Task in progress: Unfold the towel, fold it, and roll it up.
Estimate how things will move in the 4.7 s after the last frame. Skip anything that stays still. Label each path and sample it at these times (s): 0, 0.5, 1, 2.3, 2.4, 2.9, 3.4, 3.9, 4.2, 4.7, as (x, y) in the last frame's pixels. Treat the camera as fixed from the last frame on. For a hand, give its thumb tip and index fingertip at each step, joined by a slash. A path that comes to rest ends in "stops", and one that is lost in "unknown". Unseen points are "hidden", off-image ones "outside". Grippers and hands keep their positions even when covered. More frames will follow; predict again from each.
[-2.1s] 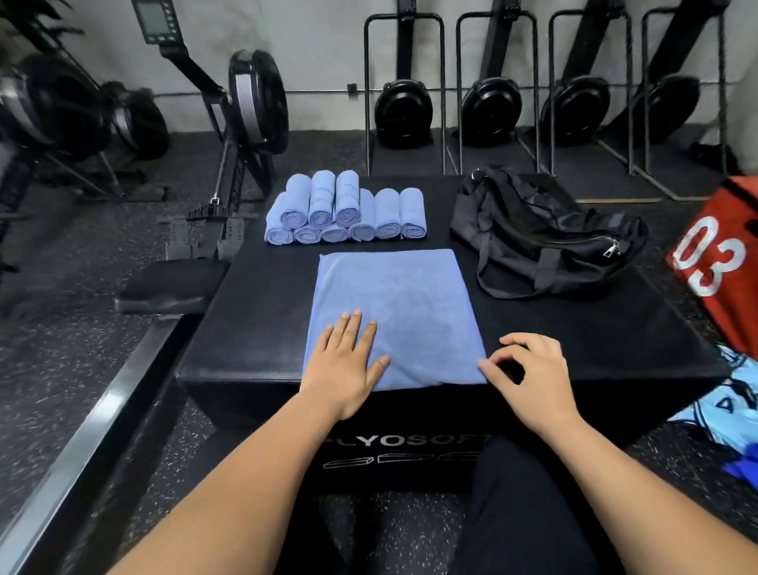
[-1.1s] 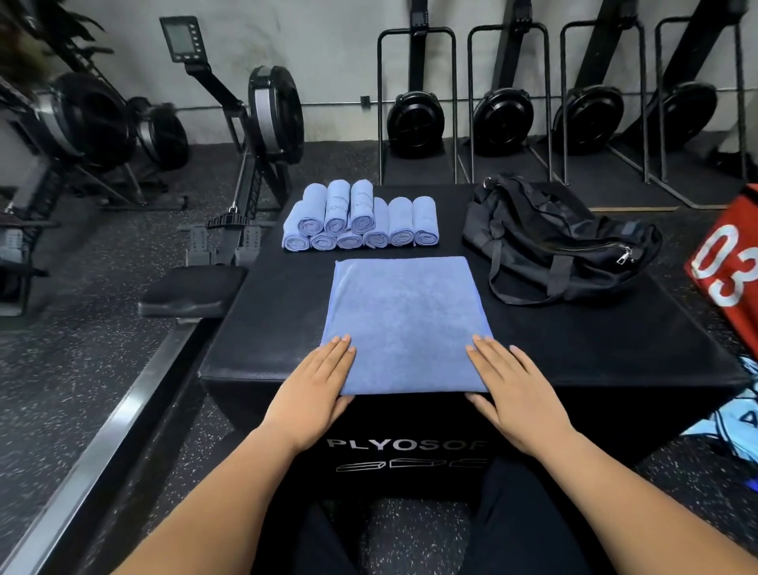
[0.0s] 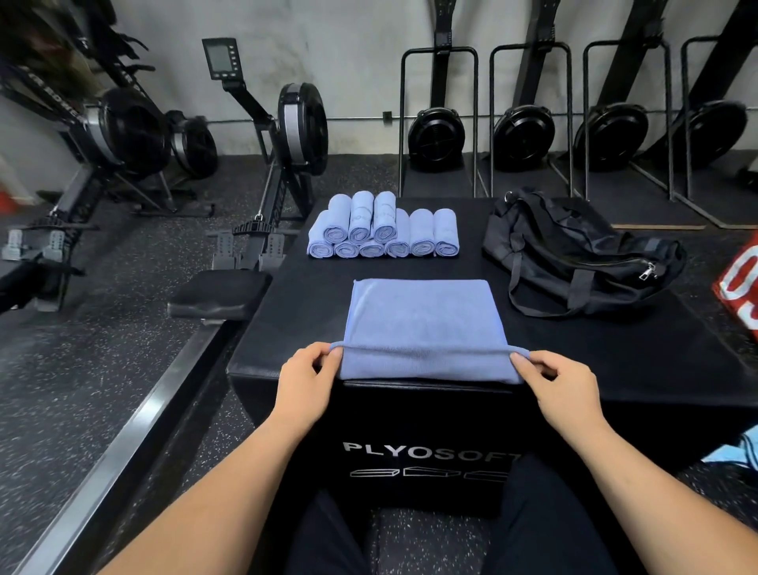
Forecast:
light blue towel: (426, 328) (428, 330) (427, 321) (422, 315) (425, 318) (422, 319) (419, 322) (423, 317) (440, 314) (440, 316)
left hand: (336, 349)/(339, 360) (350, 323)/(344, 317) (346, 314)/(353, 299) (352, 326)/(349, 301) (352, 332)/(354, 309) (408, 312)/(396, 290) (400, 324)/(372, 293) (398, 327)/(376, 296) (396, 325)/(380, 295) (393, 323)/(380, 297)
right hand: (517, 358)/(518, 364) (499, 325)/(503, 319) (498, 310)/(494, 294) (493, 329)/(492, 307) (498, 332)/(497, 312) (415, 315)/(423, 292) (435, 318)/(446, 292) (411, 331)/(407, 302) (417, 313)/(436, 295) (413, 305)/(429, 288)

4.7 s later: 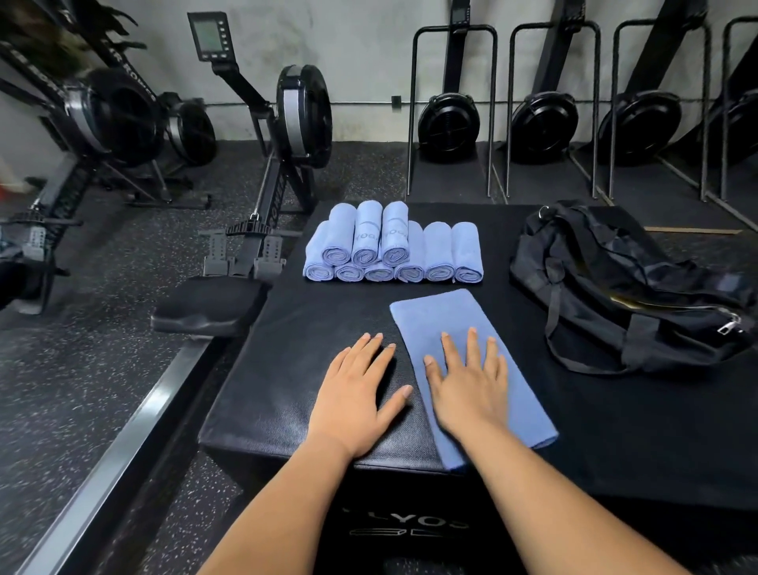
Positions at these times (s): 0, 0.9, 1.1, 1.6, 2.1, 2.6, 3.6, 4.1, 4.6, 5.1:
light blue towel: (462, 368) (446, 368) (448, 373) (455, 381) (456, 375) (456, 371) (453, 368) stops
left hand: (406, 385)/(389, 345) (421, 420)/(418, 368) (419, 421)/(417, 369) (426, 445)/(434, 395) (424, 443)/(418, 424) (419, 436)/(414, 425) (409, 408)/(398, 421) (408, 410)/(408, 407) (407, 428)/(406, 405) (404, 399)/(399, 412)
right hand: (430, 357)/(449, 331) (435, 384)/(436, 346) (462, 416)/(461, 369) (493, 443)/(489, 411) (487, 449)/(494, 436) (489, 442)/(498, 434) (504, 420)/(516, 428) (503, 417)/(505, 417) (501, 438)/(506, 417) (502, 407)/(510, 418)

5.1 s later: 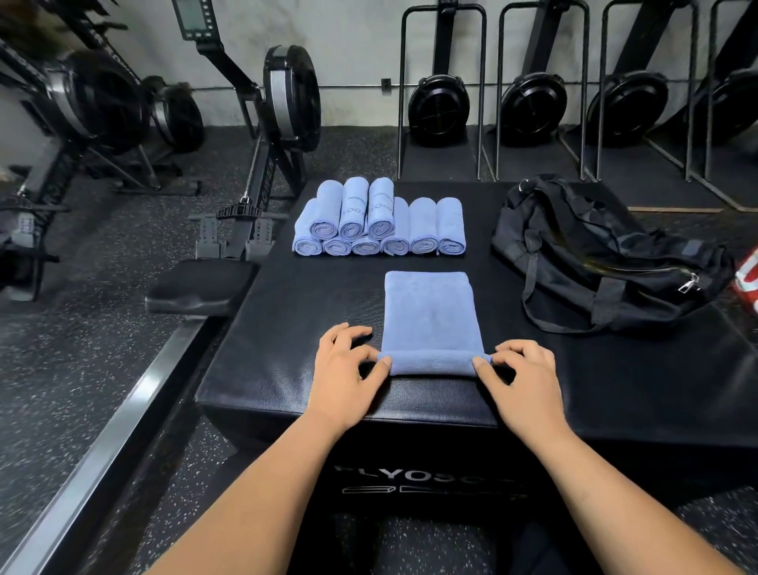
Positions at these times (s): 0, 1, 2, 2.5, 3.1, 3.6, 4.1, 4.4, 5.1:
light blue towel: (432, 325) (431, 321) (431, 333) (431, 328) (431, 341) (431, 337) (429, 340) (431, 349) (430, 341)
left hand: (387, 357)/(382, 369) (393, 369)/(389, 348) (386, 358)/(389, 347) (389, 360)/(388, 337) (385, 349)/(379, 351) (387, 353)/(384, 336) (387, 353)/(381, 343) (387, 341)/(379, 353) (388, 317)/(388, 311)
right hand: (478, 361)/(485, 372) (476, 375)/(481, 350) (485, 362)/(481, 351) (478, 369)/(481, 342) (478, 357)/(483, 355) (482, 352)/(481, 337) (475, 356)/(481, 342) (473, 349)/(477, 361) (462, 336)/(460, 340)

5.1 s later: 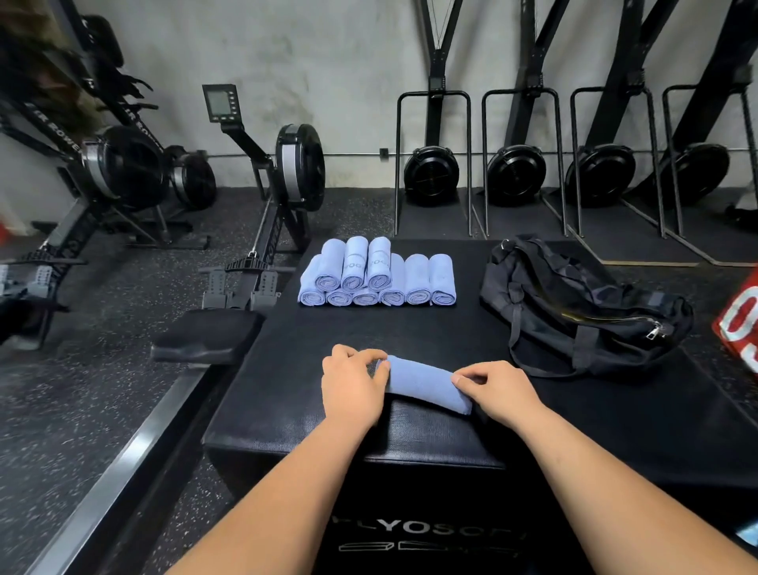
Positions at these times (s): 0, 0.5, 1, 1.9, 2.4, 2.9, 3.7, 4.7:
light blue towel: (424, 384) (417, 387) (402, 374) (404, 306) (410, 267) (406, 256) (404, 256) (405, 262)
left hand: (385, 361)/(385, 356) (407, 392)/(385, 364) (408, 383)/(392, 349) (394, 309)/(383, 298) (381, 287)/(378, 260) (390, 277)/(384, 257) (381, 287)/(388, 258) (494, 350)/(490, 309)
right hand: (453, 379)/(451, 383) (423, 402)/(423, 401) (411, 397)/(407, 384) (412, 321)/(415, 293) (416, 272)/(419, 254) (413, 259)/(417, 245) (400, 269)/(408, 256) (520, 319)/(532, 297)

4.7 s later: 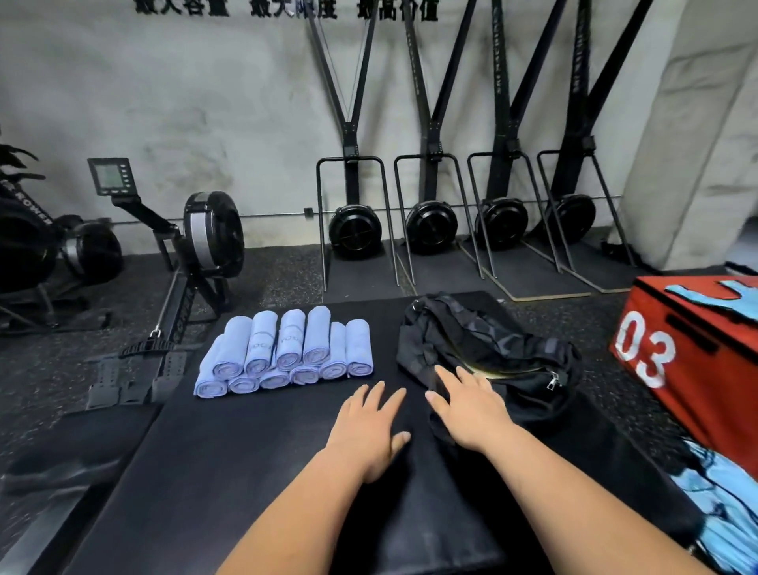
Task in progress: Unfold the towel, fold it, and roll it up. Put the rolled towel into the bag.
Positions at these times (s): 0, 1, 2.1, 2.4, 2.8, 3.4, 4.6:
black duffel bag: (488, 356) (482, 389) (369, 486) (361, 486) (356, 484) (355, 469) (362, 507)
left hand: (408, 429)/(401, 383) (443, 458)/(432, 415) outside/(289, 573) (270, 550)/(286, 538) (273, 539)/(304, 453) (267, 517)/(307, 410) (281, 572)/(301, 456)
right hand: (429, 392)/(440, 364) (460, 449)/(467, 417) outside (384, 521)/(386, 526) (401, 498)/(373, 439) (374, 486)/(361, 404) (335, 561)/(345, 503)

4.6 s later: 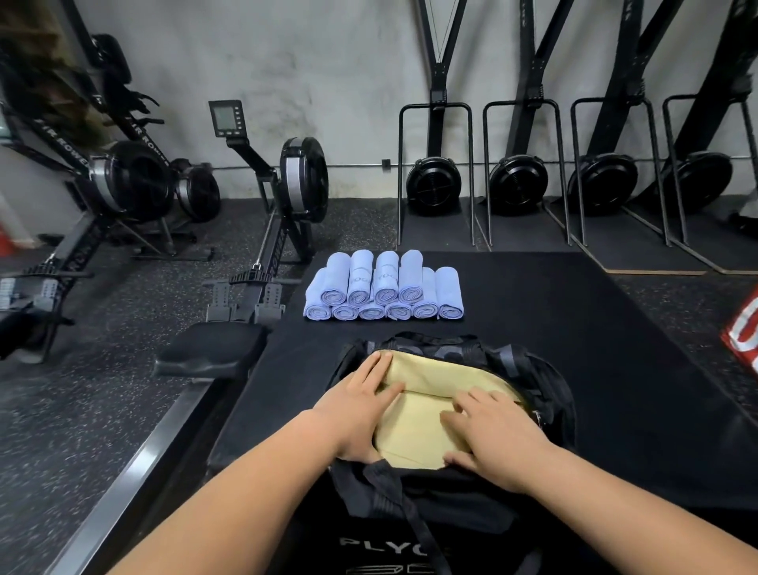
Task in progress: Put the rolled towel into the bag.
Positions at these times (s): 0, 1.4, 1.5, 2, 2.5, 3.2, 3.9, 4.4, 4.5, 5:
black duffel bag: (448, 429) (438, 404) (437, 405) (430, 408) (428, 408) (427, 403) (431, 408) (435, 410) (435, 409) (441, 402)
rolled light blue towel: (449, 293) (449, 293) (449, 293) (449, 293) (448, 289) (451, 294) (440, 311) (422, 382) (421, 385) (408, 370)
left hand: (386, 460)/(403, 373) (395, 429)/(397, 352) (402, 432)/(398, 352) (410, 420)/(392, 343) (408, 409)/(391, 344) (408, 412)/(392, 346) (390, 402)/(373, 358) (366, 401)/(358, 340) (363, 401)/(356, 332) (374, 417)/(363, 325)
right hand: (438, 458)/(444, 418) (455, 413)/(444, 353) (452, 364)/(451, 338) (441, 307)/(444, 294) (441, 309)/(441, 301) (451, 306)/(466, 286) (456, 334)/(450, 297) (455, 400)/(429, 368) (457, 401)/(428, 373) (417, 389)/(412, 355)

